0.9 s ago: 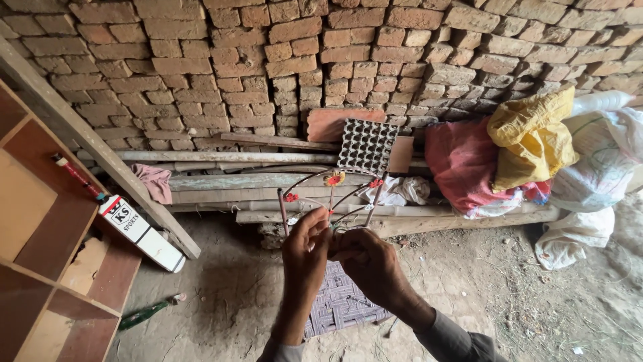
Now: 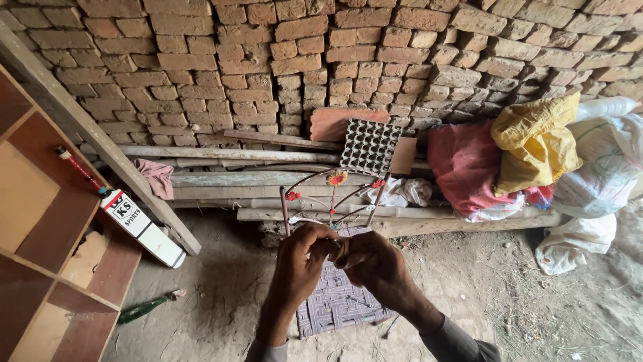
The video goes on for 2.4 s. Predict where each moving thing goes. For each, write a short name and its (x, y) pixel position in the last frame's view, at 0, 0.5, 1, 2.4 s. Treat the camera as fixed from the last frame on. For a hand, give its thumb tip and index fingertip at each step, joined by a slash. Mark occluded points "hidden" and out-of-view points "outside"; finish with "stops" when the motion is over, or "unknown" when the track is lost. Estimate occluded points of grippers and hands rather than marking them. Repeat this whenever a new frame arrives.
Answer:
small metal nail: (331, 240) (326, 241) (321, 241) (324, 216)
small folded brownish piece of sandpaper: (340, 249) (337, 251) (330, 252) (336, 228)
left hand: (329, 244)/(336, 237) (319, 240)/(323, 229) (318, 242)/(319, 232) (325, 221)/(329, 212)
right hand: (350, 261)/(348, 249) (345, 258)/(345, 252) (335, 258)/(333, 238) (345, 234)/(340, 219)

